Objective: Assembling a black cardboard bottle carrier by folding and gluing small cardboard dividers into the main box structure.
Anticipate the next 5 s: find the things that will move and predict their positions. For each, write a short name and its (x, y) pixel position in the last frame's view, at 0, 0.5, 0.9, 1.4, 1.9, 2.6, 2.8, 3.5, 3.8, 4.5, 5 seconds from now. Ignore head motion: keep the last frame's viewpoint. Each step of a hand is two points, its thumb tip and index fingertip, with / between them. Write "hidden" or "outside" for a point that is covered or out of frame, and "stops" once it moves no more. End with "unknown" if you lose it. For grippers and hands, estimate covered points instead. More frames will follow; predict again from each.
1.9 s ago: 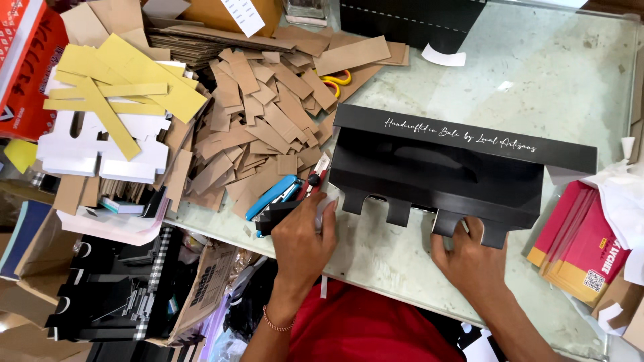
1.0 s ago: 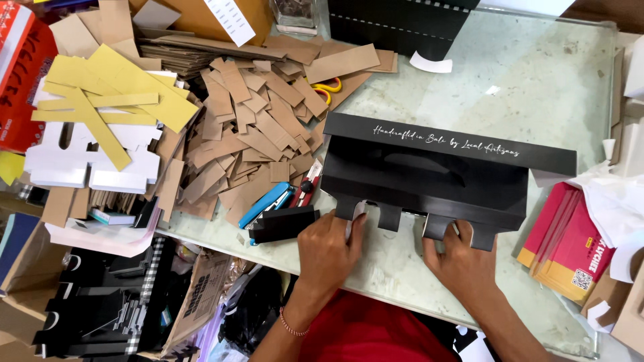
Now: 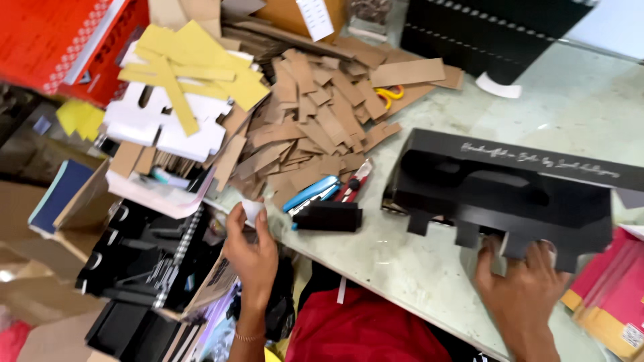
black cardboard bottle carrier: (503, 196) (495, 197) (495, 197) (495, 197) (502, 198) (498, 186) stops
small black cardboard divider: (328, 216) (310, 219) (318, 218) (404, 239) (431, 228) (429, 216) (431, 212) (431, 216) (433, 213) stops
left hand: (262, 215)/(250, 201) (257, 215)/(243, 203) (273, 241)/(239, 228) (384, 248)/(381, 224) (397, 231)/(392, 208) (392, 217)/(386, 193) (392, 216)/(386, 190) (396, 212)/(391, 192) (396, 209)/(398, 191) (399, 199)/(387, 180) (401, 198)/(390, 182)
right hand: (487, 244)/(502, 268) (332, 243)/(328, 215) (340, 232)/(330, 212) (418, 256)/(422, 236) (432, 242)/(461, 234) (440, 232)/(455, 229) (444, 229)/(460, 228) (442, 230)/(460, 226) (442, 228)/(456, 219) (440, 218)/(469, 219) (435, 218)/(470, 220)

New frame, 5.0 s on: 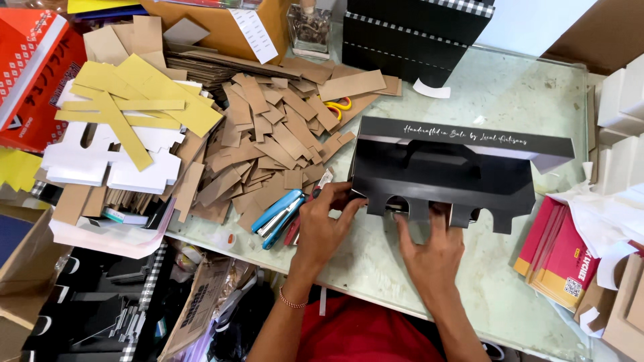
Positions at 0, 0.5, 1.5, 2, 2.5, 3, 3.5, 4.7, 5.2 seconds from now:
black cardboard bottle carrier: (446, 171) (446, 166) (447, 163) (449, 162) (449, 162) (449, 160) (450, 158) (463, 154) (466, 154)
left hand: (365, 199)/(352, 186) (362, 196)/(353, 184) (354, 204)/(351, 183) (357, 201)/(353, 182) (357, 198)/(352, 182) (354, 198)/(354, 181) (349, 196)/(354, 177) (358, 182)/(365, 168) (361, 181)/(370, 167)
right hand: (398, 214)/(429, 210) (393, 203)/(389, 200) (390, 211)/(385, 204) (395, 211)/(384, 196) (395, 215)/(387, 207) (383, 205)/(385, 204) (391, 199)/(384, 192) (399, 195)/(387, 178) (403, 196)/(388, 175)

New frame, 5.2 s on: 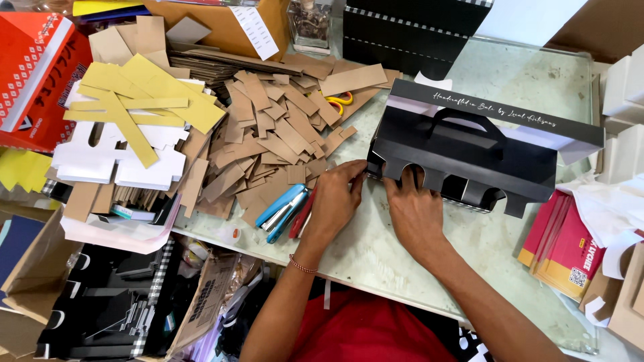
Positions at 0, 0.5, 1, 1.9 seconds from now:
left hand: (362, 175)/(371, 162) (362, 177)/(374, 169) (364, 177)/(375, 168) (376, 183)/(382, 171)
right hand: (405, 190)/(389, 169) (406, 191)/(396, 177) (417, 192)/(410, 184) (417, 195)/(415, 180)

